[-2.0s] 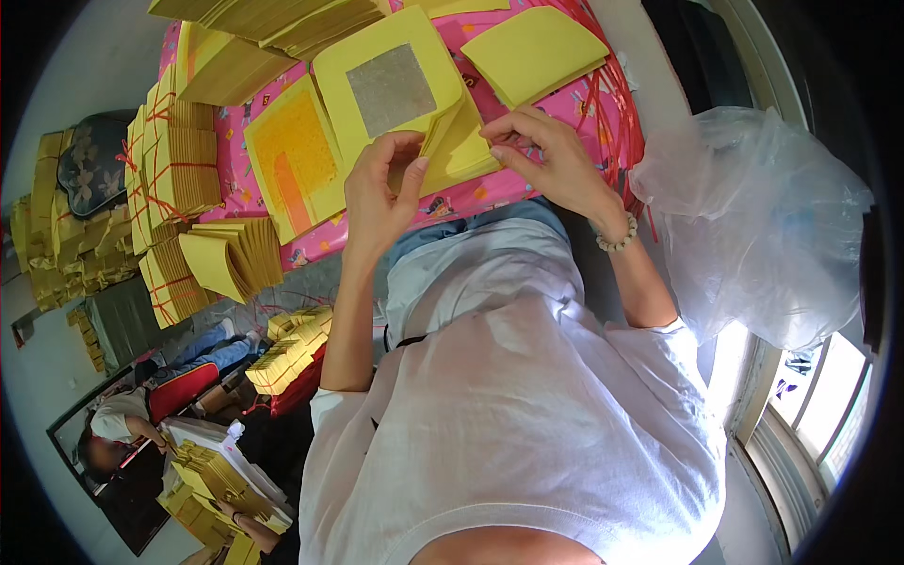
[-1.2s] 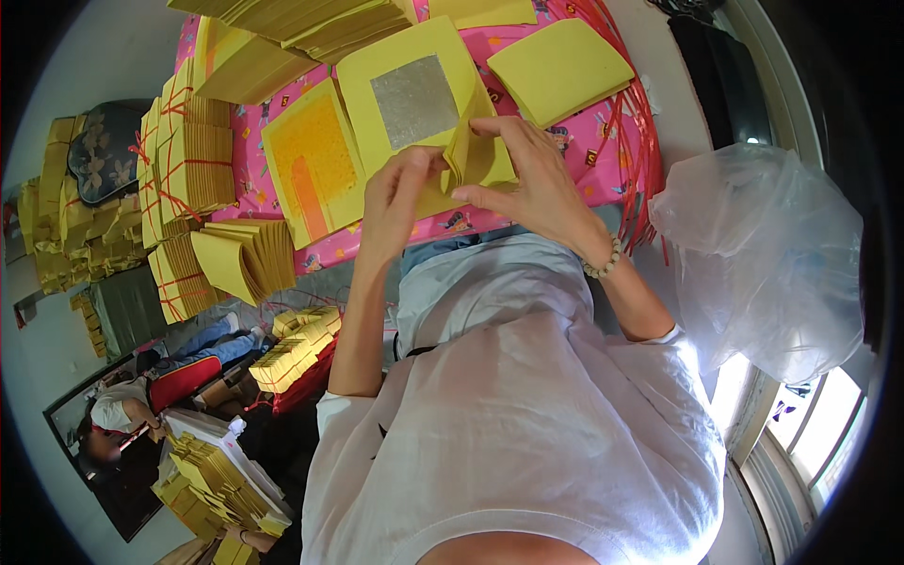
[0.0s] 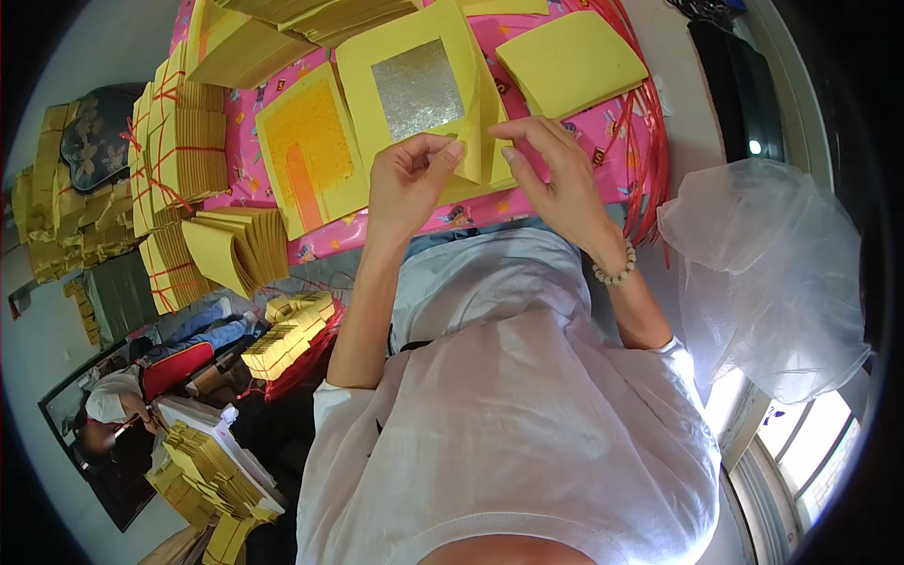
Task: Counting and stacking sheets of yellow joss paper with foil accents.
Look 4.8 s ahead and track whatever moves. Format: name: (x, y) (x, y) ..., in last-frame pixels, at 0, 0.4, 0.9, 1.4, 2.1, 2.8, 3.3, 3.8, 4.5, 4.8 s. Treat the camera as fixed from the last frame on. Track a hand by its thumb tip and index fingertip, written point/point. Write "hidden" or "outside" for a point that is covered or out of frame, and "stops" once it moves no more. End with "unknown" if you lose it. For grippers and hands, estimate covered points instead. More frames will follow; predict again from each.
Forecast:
left hand: (459, 146)/(462, 152) (458, 148)/(463, 150) (464, 149)/(470, 150) (470, 147)/(473, 149) (470, 149)/(475, 146) (475, 148)/(477, 148) (473, 155)/(476, 148) (470, 161)/(476, 148) (476, 154)/(478, 149) (486, 149)/(476, 150)
right hand: (512, 154)/(505, 134) (487, 184)/(500, 136) (493, 185)/(500, 137) (490, 184)/(501, 135) (490, 182)/(501, 134) (491, 185)/(502, 135) (499, 180)/(504, 135) (500, 178)/(505, 134) (492, 183)/(499, 136) (485, 191)/(493, 138)

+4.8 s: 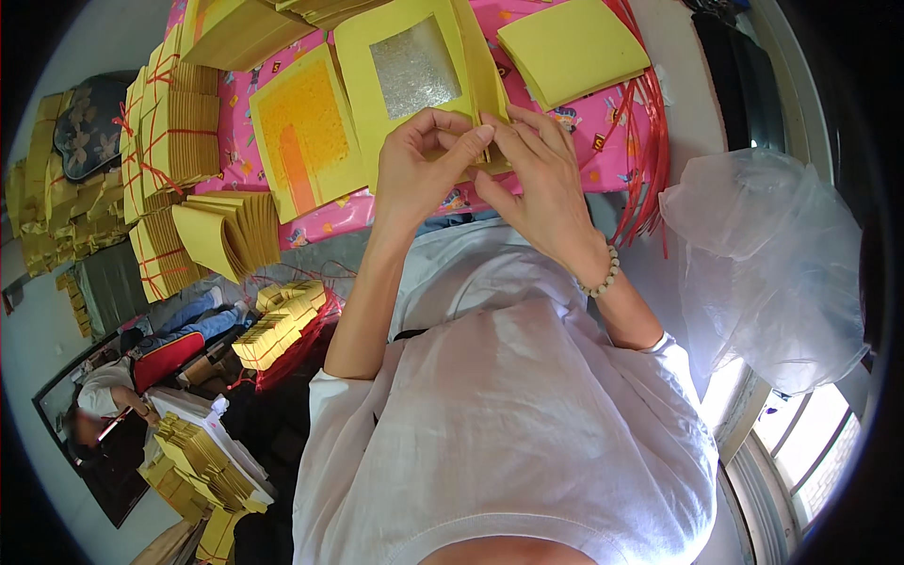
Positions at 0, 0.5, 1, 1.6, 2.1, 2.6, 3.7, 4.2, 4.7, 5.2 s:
batch of yellow joss paper with silver foil: (417, 69) (416, 70) (415, 71) (416, 71) (382, 33) (393, 83) (434, 63) (437, 39) (452, 46) (455, 49)
left hand: (486, 130)/(474, 132) (473, 130)/(472, 131) (468, 131)/(469, 135) (487, 142)/(473, 129) (381, 127)/(367, 97) (359, 113)/(351, 92) (428, 85)/(395, 57) (429, 70)/(403, 44) (410, 33)/(422, 24) (420, 44)/(432, 28)
right hand: (484, 173)/(493, 119) (484, 173)/(497, 117) (495, 159)/(511, 103) (481, 69)/(480, 52) (440, 7)/(428, 16) outside (448, 95)/(449, 37) (448, 72)/(449, 26) (449, 41)/(448, 16) (459, 50)/(455, 16)

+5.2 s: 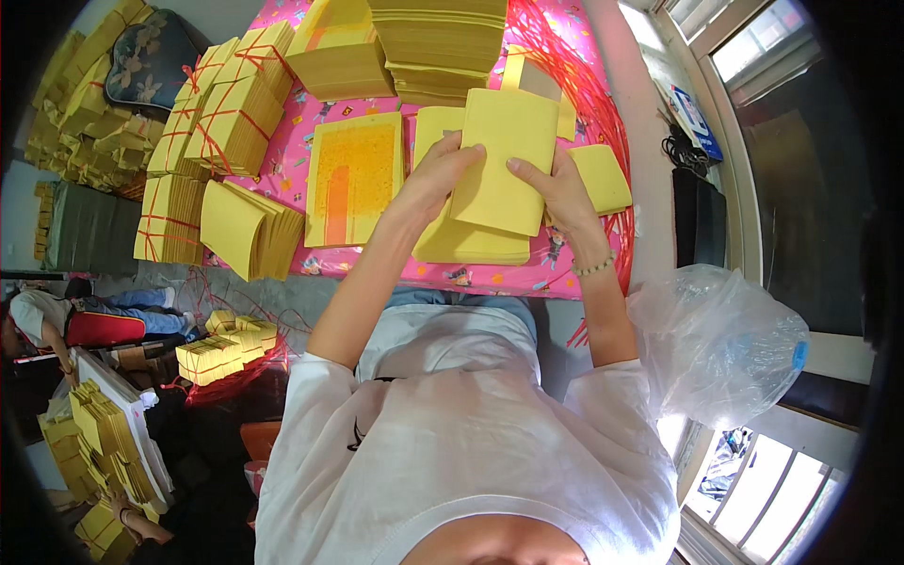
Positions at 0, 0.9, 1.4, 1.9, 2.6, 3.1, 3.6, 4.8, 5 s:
batch of yellow joss paper with silver foil: (504, 161) (509, 171) (501, 193) (501, 183) (500, 174) (497, 156) (520, 201) (578, 181) (575, 184)
left hand: (484, 148)/(491, 138) (489, 176)/(479, 131) (487, 184)/(483, 150) (481, 169)/(484, 150) (478, 159)/(479, 142) (475, 148)/(470, 131) (496, 186)/(496, 153) (487, 208)/(490, 190) (492, 235)/(490, 207)
right hand: (510, 163)/(512, 136) (527, 163)/(523, 145) (540, 146)/(528, 138) (527, 167)/(515, 170) (518, 186)/(511, 201) (521, 211)/(512, 208) (561, 181)/(548, 185) (591, 192)/(595, 186) (585, 193)/(595, 192)

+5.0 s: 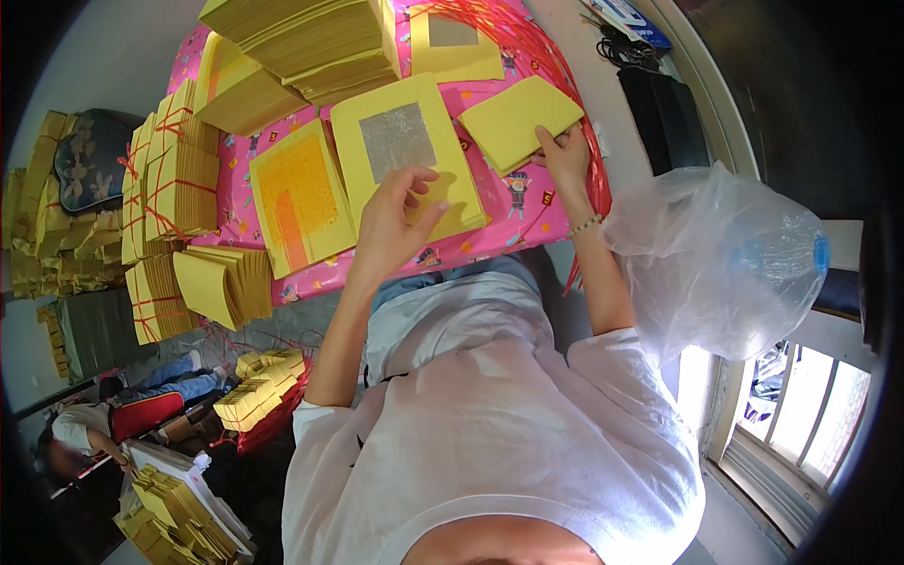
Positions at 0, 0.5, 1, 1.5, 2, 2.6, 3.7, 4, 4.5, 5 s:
left hand: (441, 206)/(430, 179) (443, 230)/(440, 199) (443, 226)/(436, 199) (442, 225)/(432, 200) (452, 229)/(437, 201) (457, 224)/(433, 198) (435, 206)/(421, 198) (436, 207)/(422, 200) (433, 204)/(423, 198) (453, 218)/(431, 198)
right hand: (537, 127)/(548, 123) (546, 124)/(579, 109) (495, 204)/(493, 194) (489, 212)/(487, 199) (482, 205)/(476, 194) (462, 195)/(466, 189) (475, 211)/(478, 205) (467, 205)/(471, 198) (470, 170)/(464, 156) (454, 170)/(457, 146)

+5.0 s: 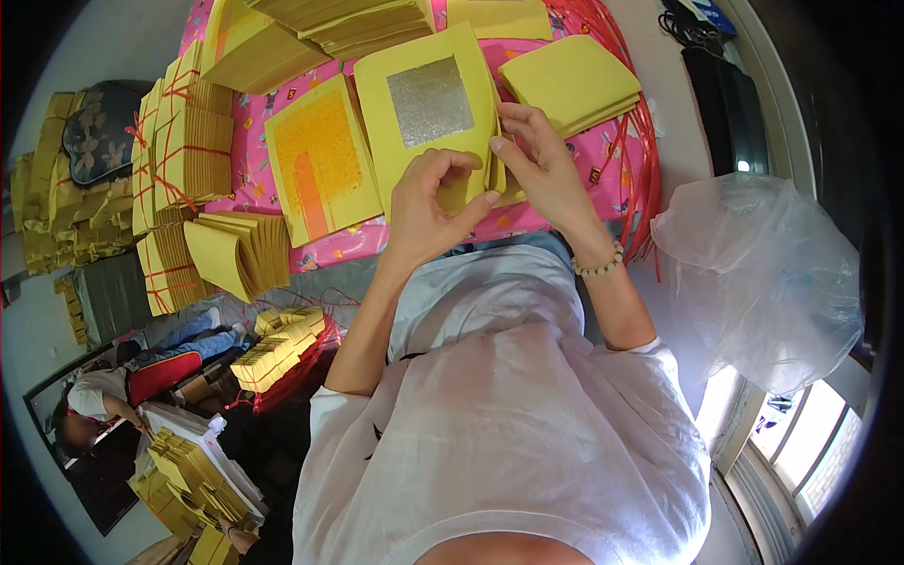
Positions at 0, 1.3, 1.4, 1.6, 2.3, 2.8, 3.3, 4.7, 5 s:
right hand: (497, 138)/(500, 111) (486, 149)/(485, 119) (486, 149)/(484, 119) (486, 149)/(484, 118) (480, 150)/(482, 121) (475, 151)/(480, 121) (479, 143)/(479, 126) (489, 141)/(483, 126) (490, 140)/(482, 126)

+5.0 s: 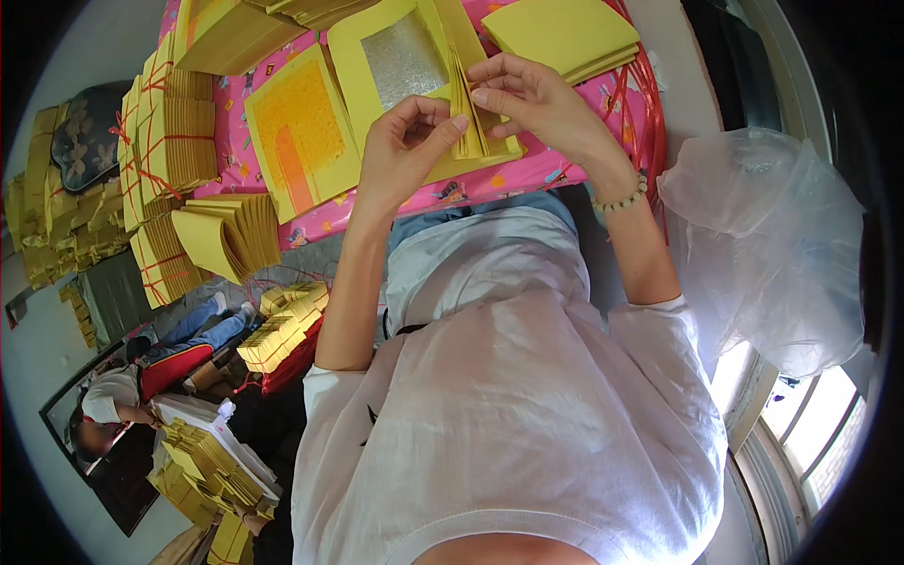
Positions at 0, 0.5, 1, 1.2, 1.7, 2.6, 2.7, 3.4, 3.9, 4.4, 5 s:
left hand: (464, 121)/(452, 118) (442, 118)/(433, 93) (438, 122)/(458, 111) (446, 119)/(457, 118) (467, 128)/(461, 123) (459, 134)/(465, 115) (464, 135)/(467, 111) (453, 124)/(453, 103) (453, 120)/(457, 114) stops
right hand: (476, 94)/(467, 81) (537, 117)/(523, 98) (501, 198)/(517, 142) (488, 200)/(504, 137) (488, 199)/(494, 138) (493, 105)/(492, 96) (490, 97)/(489, 86) (478, 92)/(476, 72) stops

